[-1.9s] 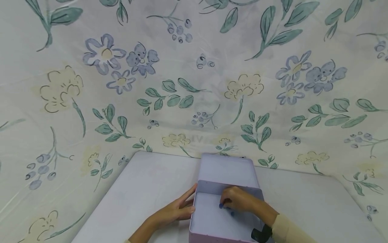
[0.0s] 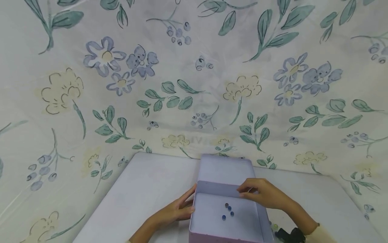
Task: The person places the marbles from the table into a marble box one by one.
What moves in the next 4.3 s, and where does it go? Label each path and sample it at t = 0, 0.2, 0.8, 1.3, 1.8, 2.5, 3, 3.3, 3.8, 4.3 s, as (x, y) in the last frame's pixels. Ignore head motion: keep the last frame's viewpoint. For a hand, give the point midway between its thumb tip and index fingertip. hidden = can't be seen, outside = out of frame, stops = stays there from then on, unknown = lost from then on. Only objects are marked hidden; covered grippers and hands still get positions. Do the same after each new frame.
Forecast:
yellow-green marble: (275, 227) (275, 227) (275, 227) (275, 227) (274, 226) (273, 226) (274, 221) (276, 216) (269, 205) (257, 199)
right hand: (228, 193) (238, 195) (263, 209) (265, 222) (263, 226) (262, 226) (264, 222) (264, 217) (259, 206) (246, 200)

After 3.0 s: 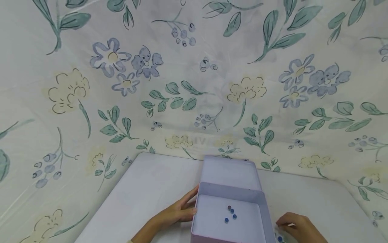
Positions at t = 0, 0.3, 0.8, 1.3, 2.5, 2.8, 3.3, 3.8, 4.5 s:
yellow-green marble: (278, 225) (280, 221) (273, 209) (261, 203) (227, 199) (222, 201) (223, 205) (224, 209) hidden
right hand: (267, 226) (268, 220) (262, 209) (249, 203) (216, 199) (213, 200) (213, 204) (214, 207) (214, 209)

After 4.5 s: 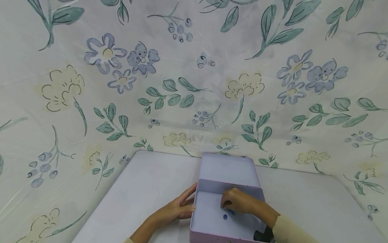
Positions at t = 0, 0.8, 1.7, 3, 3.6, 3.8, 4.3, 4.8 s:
right hand: (212, 206) (212, 204) (225, 198) (271, 216) (270, 230) (270, 231) (270, 231) (270, 228)

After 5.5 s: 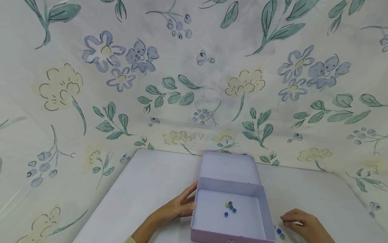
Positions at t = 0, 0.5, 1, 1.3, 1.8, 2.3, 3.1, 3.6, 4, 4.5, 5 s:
teal glass marble: (283, 221) (280, 211) (269, 201) (258, 195) (236, 187) (220, 194) (215, 201) (216, 204) hidden hidden hidden
right hand: (270, 221) (268, 210) (258, 200) (247, 193) (226, 188) (210, 194) (205, 201) (206, 202) stops

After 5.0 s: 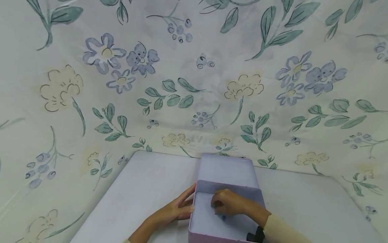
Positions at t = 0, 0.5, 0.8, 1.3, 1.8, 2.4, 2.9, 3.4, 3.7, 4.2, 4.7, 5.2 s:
pale green marble: (280, 240) (280, 240) (280, 240) (280, 240) (280, 240) (280, 240) (280, 240) (280, 238) (280, 237) (280, 235) (279, 221) (267, 205)
right hand: (203, 207) (205, 196) (216, 193) (246, 194) (266, 206) (270, 219) (267, 230) (264, 235) (264, 232) (268, 233) (267, 219) (256, 202)

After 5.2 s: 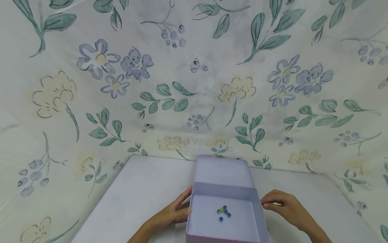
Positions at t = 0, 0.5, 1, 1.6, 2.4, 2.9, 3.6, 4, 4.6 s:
pale green marble: (263, 205) (248, 198) (235, 193) (220, 195) (212, 204) (212, 205) hidden hidden (216, 210)
right hand: (252, 202) (236, 198) (223, 193) (210, 195) (202, 203) (203, 205) (203, 209) (203, 209) (205, 201)

